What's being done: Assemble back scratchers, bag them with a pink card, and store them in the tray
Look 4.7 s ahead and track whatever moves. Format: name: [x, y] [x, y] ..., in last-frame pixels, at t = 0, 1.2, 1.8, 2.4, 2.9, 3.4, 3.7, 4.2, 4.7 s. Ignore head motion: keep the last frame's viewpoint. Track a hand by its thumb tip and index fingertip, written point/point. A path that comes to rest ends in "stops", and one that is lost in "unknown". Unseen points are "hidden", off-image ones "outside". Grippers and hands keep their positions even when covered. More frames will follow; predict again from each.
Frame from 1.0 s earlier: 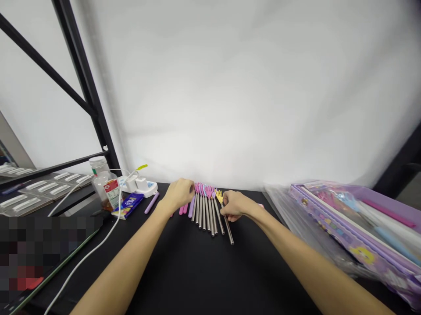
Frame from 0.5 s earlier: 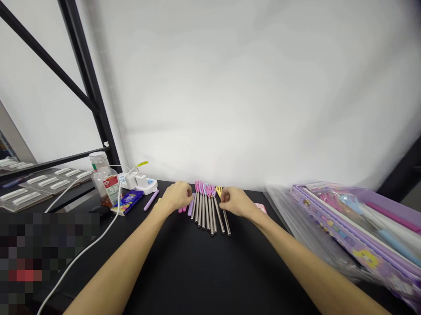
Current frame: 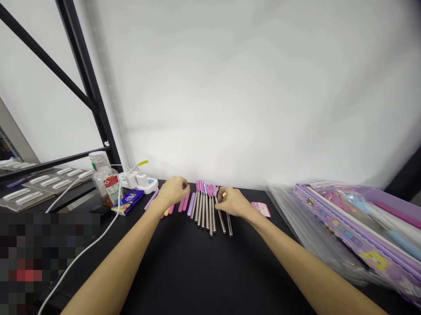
metal back scratcher with yellow claw: [228, 214] [244, 184] [269, 184] [259, 193] [252, 197] [250, 205] [253, 210] [255, 206] [251, 207]
yellow handle grip: [167, 211] [199, 183] [217, 199] [219, 199] [209, 197] [215, 204] [214, 204] [222, 205] [208, 198]
left hand: [187, 187]/[185, 193] [201, 186]/[208, 176] [229, 196]/[224, 208] [231, 199]/[227, 199] [220, 198]/[216, 200] [225, 204]/[219, 208] [233, 208]/[239, 205] [229, 209]/[222, 215] [228, 205]/[227, 204]
right hand: [218, 206]/[220, 202] [240, 182]/[242, 184] [260, 182]/[264, 186] [245, 188]/[246, 193] [257, 199]/[255, 200] [250, 208]/[251, 214] [255, 214]/[264, 226] [256, 209]/[253, 214] [251, 210]/[258, 222]

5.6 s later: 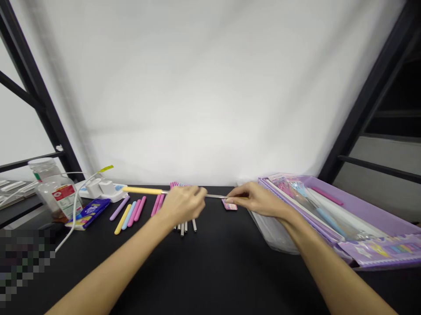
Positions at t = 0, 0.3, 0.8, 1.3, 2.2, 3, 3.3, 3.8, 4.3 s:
metal back scratcher with yellow claw: [212, 196] [194, 196] [183, 188] [167, 200] [210, 199] [217, 191] [210, 194] [204, 191] [202, 186]
yellow handle grip: [143, 190] [101, 194] [62, 185] [42, 201] [151, 199] [168, 185] [153, 187] [117, 184] [108, 179]
left hand: [197, 196]/[196, 195] [191, 193]/[189, 195] [191, 189]/[189, 192] [210, 201]/[210, 197] [197, 196]/[197, 200] [168, 185]/[170, 188] [190, 192]/[191, 194] [189, 188]/[187, 192] [182, 183]/[181, 187]
right hand: [229, 201]/[229, 207] [231, 198]/[232, 206] [240, 200]/[249, 201] [225, 205]/[237, 207] [227, 206]/[242, 206] [232, 196]/[242, 206] [228, 200]/[235, 211] [247, 198]/[254, 206] [252, 199]/[259, 198]

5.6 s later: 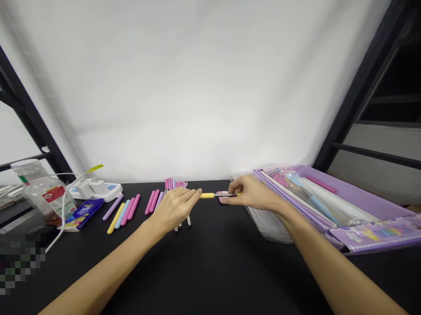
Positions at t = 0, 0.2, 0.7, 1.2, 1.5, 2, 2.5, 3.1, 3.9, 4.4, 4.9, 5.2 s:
metal back scratcher with yellow claw: [226, 195] [217, 180] [218, 189] [221, 194] [221, 189] [210, 181] [219, 204] [217, 185] [216, 179] [212, 173] [220, 177] [230, 173]
yellow handle grip: [199, 196] [189, 188] [193, 195] [196, 198] [194, 194] [185, 188] [192, 202] [193, 193] [192, 199] [190, 194] [194, 198] [200, 194]
clear plastic bag: hidden hidden hidden [266, 210] [254, 192] [249, 200] [255, 195] [254, 187] [221, 178] [220, 172] [240, 164] [239, 170]
left hand: [194, 197]/[203, 192] [183, 191]/[189, 188] [177, 200]/[196, 190] [181, 202]/[199, 194] [182, 198]/[198, 190] [177, 191]/[187, 183] [184, 203]/[200, 196] [177, 198]/[199, 185] [200, 201]/[202, 184] [200, 195]/[191, 196] [205, 198]/[204, 203] [205, 199]/[204, 208]
right hand: [222, 200]/[230, 201] [241, 163]/[235, 167] [264, 200]/[263, 201] [262, 190]/[263, 191] [248, 175]/[250, 179] [240, 186]/[242, 168] [246, 167]/[253, 157] [243, 166]/[253, 156] [221, 182]/[233, 152] [228, 167]/[230, 174] [218, 182]/[214, 183] [220, 179]/[217, 176]

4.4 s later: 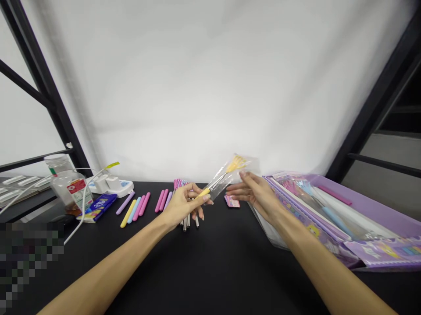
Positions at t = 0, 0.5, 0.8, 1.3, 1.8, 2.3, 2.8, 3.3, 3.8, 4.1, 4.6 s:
metal back scratcher with yellow claw: [222, 176] [230, 180] [241, 176] [240, 171] [237, 166] [239, 184] [233, 182] [231, 184] [241, 178] [236, 175] [240, 175]
yellow handle grip: [201, 195] [204, 199] [210, 196] [218, 197] [221, 200] [229, 210] [227, 210] [227, 210] [226, 208] [226, 204] [231, 201]
clear plastic bag: [230, 175] [251, 169] [250, 175] [239, 178] [235, 177] [241, 182] [232, 185] [231, 187] [239, 185] [233, 190] [237, 187]
left hand: [210, 196]/[201, 197] [215, 200]/[213, 205] [215, 201]/[212, 209] [220, 209]/[214, 213] [225, 217]/[220, 223] [226, 230]/[226, 211] [221, 229]/[219, 216] [223, 230]/[223, 217] [226, 225]/[228, 212] [228, 222]/[224, 207] [230, 222]/[231, 220]
right hand: [238, 171]/[240, 178] [228, 184]/[224, 186] [230, 182]/[227, 179] [229, 181]/[226, 183] [225, 187]/[222, 184] [240, 171]/[234, 176] [230, 170]/[227, 177] [228, 174]/[224, 183] [239, 165]/[237, 170] [229, 183]/[227, 177] [232, 181]/[231, 177]

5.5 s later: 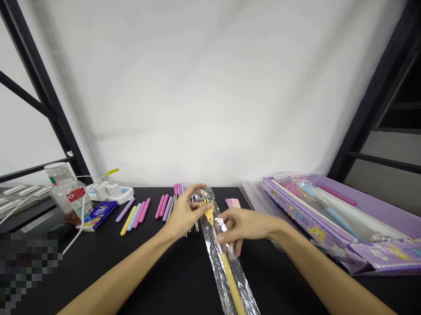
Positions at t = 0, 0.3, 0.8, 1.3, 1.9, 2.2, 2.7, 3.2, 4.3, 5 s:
metal back scratcher with yellow claw: [216, 233] [216, 247] [217, 250] [218, 255] [217, 260] [216, 256] [217, 254] [219, 260] [217, 247] [305, 175]
yellow handle grip: [234, 287] [226, 296] [226, 299] [225, 303] [219, 309] [217, 307] [218, 306] [220, 312] [220, 306] [343, 204]
clear plastic bag: [222, 254] [220, 260] [221, 263] [221, 266] [218, 266] [216, 265] [217, 264] [219, 268] [219, 265] [313, 181]
pink card: [233, 203] [233, 203] [231, 200] [213, 203] [217, 197] [220, 195] [218, 201] [219, 210] [216, 201] [284, 151]
left hand: [212, 204]/[207, 188] [218, 217]/[211, 190] [219, 223]/[213, 192] [222, 226]/[215, 191] [224, 230]/[213, 184] [224, 228]/[213, 183] [225, 225]/[212, 181] [228, 230]/[214, 184] [223, 218]/[208, 181] [274, 198]/[269, 178]
right hand: [216, 237]/[216, 236] [232, 210]/[231, 192] [235, 206]/[230, 192] [222, 205]/[219, 200] [222, 197]/[226, 197] [224, 195]/[229, 191] [223, 195]/[221, 198] [220, 201]/[219, 201] [220, 200]/[231, 194] [307, 181]/[309, 175]

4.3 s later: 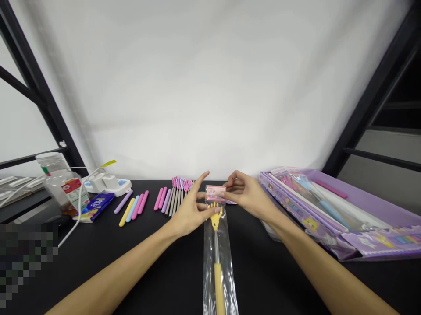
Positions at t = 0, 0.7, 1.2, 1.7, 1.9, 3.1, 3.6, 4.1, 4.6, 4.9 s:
metal back scratcher with yellow claw: [216, 237] [303, 169] [304, 186] stops
yellow handle grip: [220, 290] [339, 197] [341, 215] [328, 210] [322, 208] stops
clear plastic bag: [218, 254] [311, 175] [313, 193] [305, 190] stops
pink card: [216, 193] [282, 145] [281, 163] [287, 168] stops
metal back scratcher with purple claw: hidden [197, 200] [197, 200] [197, 200] [197, 200] [201, 201] [207, 204] [222, 173] [232, 176] [232, 180]
purple handle grip: [123, 201] [123, 201] [123, 201] [123, 201] [123, 201] [123, 201] [143, 188] [172, 186] [177, 187] [177, 192]
left hand: [222, 209]/[208, 174] [273, 191]/[268, 172] [292, 211]/[296, 194] [268, 202]/[268, 203] [210, 180]/[210, 184] [174, 195]/[172, 189] [144, 191]/[149, 188] [184, 187]/[191, 174] [193, 191]/[199, 183] [193, 196]/[202, 187]
right hand: [220, 192]/[231, 186] [304, 175]/[306, 169] [310, 188]/[314, 187] [288, 183]/[293, 184] [230, 181]/[233, 178] [203, 203]/[205, 196] [210, 208]/[212, 199] [215, 181]/[219, 177] [219, 177]/[221, 177] [216, 183]/[219, 185]

